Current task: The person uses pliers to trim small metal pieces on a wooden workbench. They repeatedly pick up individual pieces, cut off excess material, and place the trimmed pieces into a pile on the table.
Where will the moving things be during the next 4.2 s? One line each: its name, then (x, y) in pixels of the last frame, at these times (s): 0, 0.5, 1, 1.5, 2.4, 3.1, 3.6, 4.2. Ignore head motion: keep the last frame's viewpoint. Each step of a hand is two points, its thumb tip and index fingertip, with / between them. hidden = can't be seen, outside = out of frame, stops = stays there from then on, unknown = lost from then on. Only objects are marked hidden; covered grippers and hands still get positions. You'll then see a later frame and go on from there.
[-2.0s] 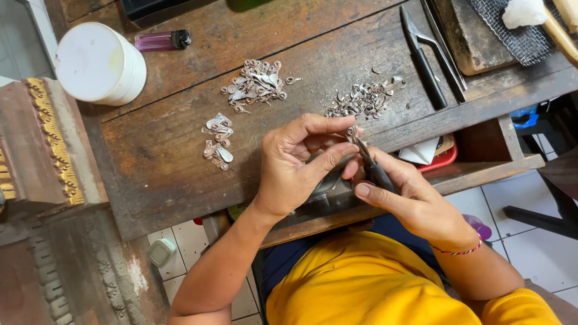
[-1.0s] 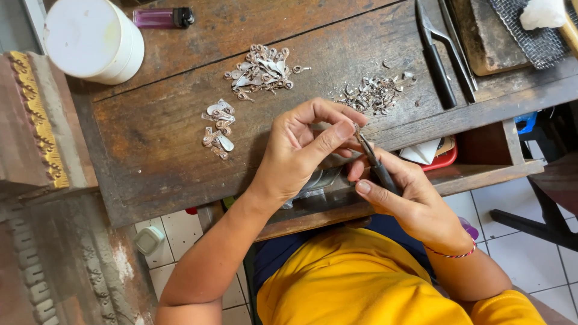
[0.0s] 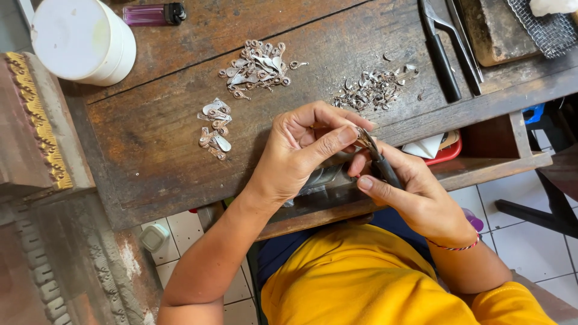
small silver ornament piece: (359, 136) (362, 139) (369, 127) (369, 135) stops
left hand: (350, 132)/(347, 138) (355, 136)/(357, 141) (360, 139)/(363, 118) (363, 147)/(364, 133) (360, 146)/(364, 130) (362, 141)/(364, 127) (364, 143)/(367, 128) (361, 137)/(366, 126)
right hand: (359, 178)/(355, 177) (359, 180)/(355, 179) (377, 166)/(369, 161) (389, 164)/(382, 140) (390, 161)/(381, 142) (396, 174)/(381, 145) (392, 167)/(382, 145) (398, 172)/(382, 146)

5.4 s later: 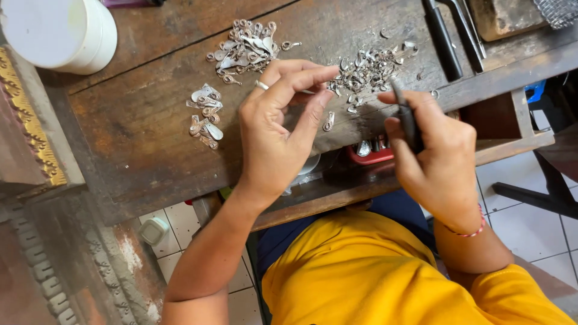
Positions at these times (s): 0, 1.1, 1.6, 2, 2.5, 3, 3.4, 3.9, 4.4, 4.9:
black-handled cutting pliers: (406, 115) (378, 144) (375, 148) (378, 149) stops
small silver ornament piece: (329, 121) (348, 100) (355, 108) (356, 111) (358, 115) (357, 117) stops
left hand: (327, 89)/(334, 72) (348, 121)/(341, 86) (354, 130)/(350, 93) (355, 130)/(351, 96) (358, 135)/(357, 95) (354, 130)/(359, 98) (354, 128)/(359, 99) (357, 129)/(359, 99) (359, 131)/(356, 100) (354, 130)/(356, 102)
right hand: (394, 123)/(385, 98) (359, 164)/(350, 160) (356, 167)/(346, 159) (358, 167)/(349, 162) (361, 167)/(359, 168) (361, 165)/(359, 167) (359, 166)/(352, 163) (359, 167)/(354, 165) (358, 167)/(355, 167) (357, 160)/(357, 166)

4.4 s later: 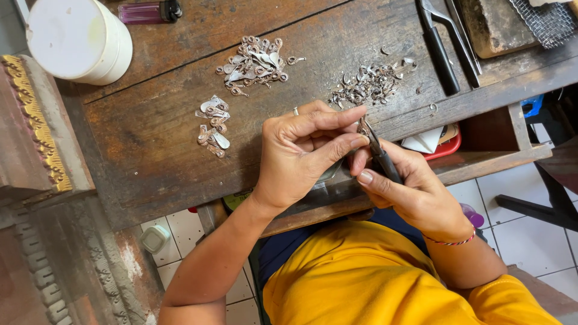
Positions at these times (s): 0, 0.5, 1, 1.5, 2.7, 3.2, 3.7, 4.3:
left hand: (362, 140)/(359, 111) (357, 138)/(360, 112) (361, 140)/(358, 113) (359, 139)/(353, 111) (359, 135)/(357, 107) (366, 141)/(351, 101) (361, 136)/(355, 115) (359, 136)/(351, 126)
right hand: (361, 174)/(358, 175) (360, 168)/(360, 174) (360, 170)/(355, 171) (354, 169)/(350, 168) (351, 165)/(345, 152) (352, 162)/(354, 159) (355, 165)/(344, 140) (354, 165)/(343, 146)

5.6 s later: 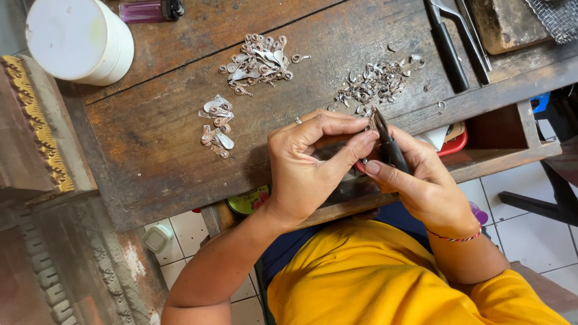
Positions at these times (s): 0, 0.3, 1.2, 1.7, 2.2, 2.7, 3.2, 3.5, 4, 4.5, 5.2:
black-handled cutting pliers: (389, 145) (391, 145) (388, 147) (384, 153) (383, 158) (383, 155) (380, 151) (382, 152) (382, 149) (379, 149) (384, 152)
small silver ornament piece: (370, 125) (365, 119) (361, 114) (359, 114) (360, 119) (362, 117) (357, 113) (361, 117) stops
left hand: (371, 136)/(365, 126) (362, 128)/(362, 118) (353, 126)/(353, 111) (352, 120)/(355, 105) (351, 122)/(357, 111) (356, 124)/(357, 110) (351, 121)/(352, 107) (354, 126)/(356, 111) (354, 126)/(356, 111) (354, 126)/(356, 111) (356, 130)/(360, 115)
right hand: (367, 165)/(356, 135) (367, 163)/(366, 160) (364, 165)/(365, 166) (365, 171)/(363, 171) (367, 176)/(364, 177) (366, 175)/(358, 172) (364, 170)/(351, 166) (365, 170)/(358, 170) (362, 167)/(355, 166) stops

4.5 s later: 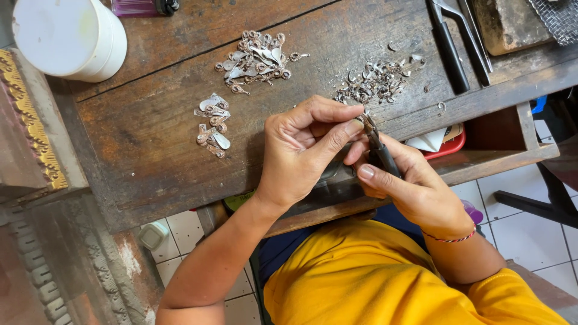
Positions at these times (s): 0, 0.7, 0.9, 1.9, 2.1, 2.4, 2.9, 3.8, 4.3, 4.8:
black-handled cutting pliers: (380, 150) (385, 154) (385, 153) (379, 146) (380, 144) (385, 136) (391, 147) (416, 141) (424, 132) (499, 111)
small silver ornament piece: (364, 117) (366, 121) (365, 121) (360, 113) (359, 111) (349, 103) (329, 100) (371, 128) (379, 135) (352, 105)
left hand: (356, 126)/(358, 111) (358, 131)/(362, 116) (357, 130)/(362, 115) (353, 124)/(356, 108) (352, 122)/(356, 105) (346, 112)/(348, 97) (329, 103)/(325, 67) (372, 136)/(367, 120) (378, 142)/(373, 126) (348, 111)/(345, 103)
right hand: (362, 169)/(351, 164) (365, 172)/(355, 166) (364, 171)/(357, 168) (358, 165)/(355, 166) (360, 165)/(357, 164) (367, 160)/(360, 155) (372, 167)/(367, 158) (379, 141)/(384, 137) (393, 138)/(394, 132) (450, 102)/(462, 111)

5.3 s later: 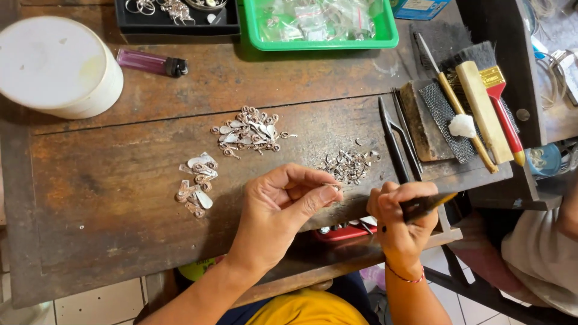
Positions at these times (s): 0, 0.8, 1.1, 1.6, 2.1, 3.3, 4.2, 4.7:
black-handled cutting pliers: (418, 207) (357, 205) (356, 206) (354, 208) (354, 210) (356, 221) stops
small silver ornament piece: (337, 187) (326, 178) (328, 182) (327, 183) (328, 184) (342, 193) (343, 197) (345, 199)
left hand: (335, 195)/(332, 183) (319, 183)/(313, 173) (325, 189)/(321, 177) (325, 190)/(321, 178) (325, 193)/(324, 178) (335, 202)/(340, 183) (340, 207)/(344, 184) (340, 206)/(348, 188)
right hand: (388, 200)/(396, 205) (358, 207)/(350, 182) (358, 208)/(351, 177) (355, 207)/(346, 178) (351, 213)/(344, 184) (346, 229)/(333, 213) (339, 240)/(334, 239) (339, 241)/(328, 231)

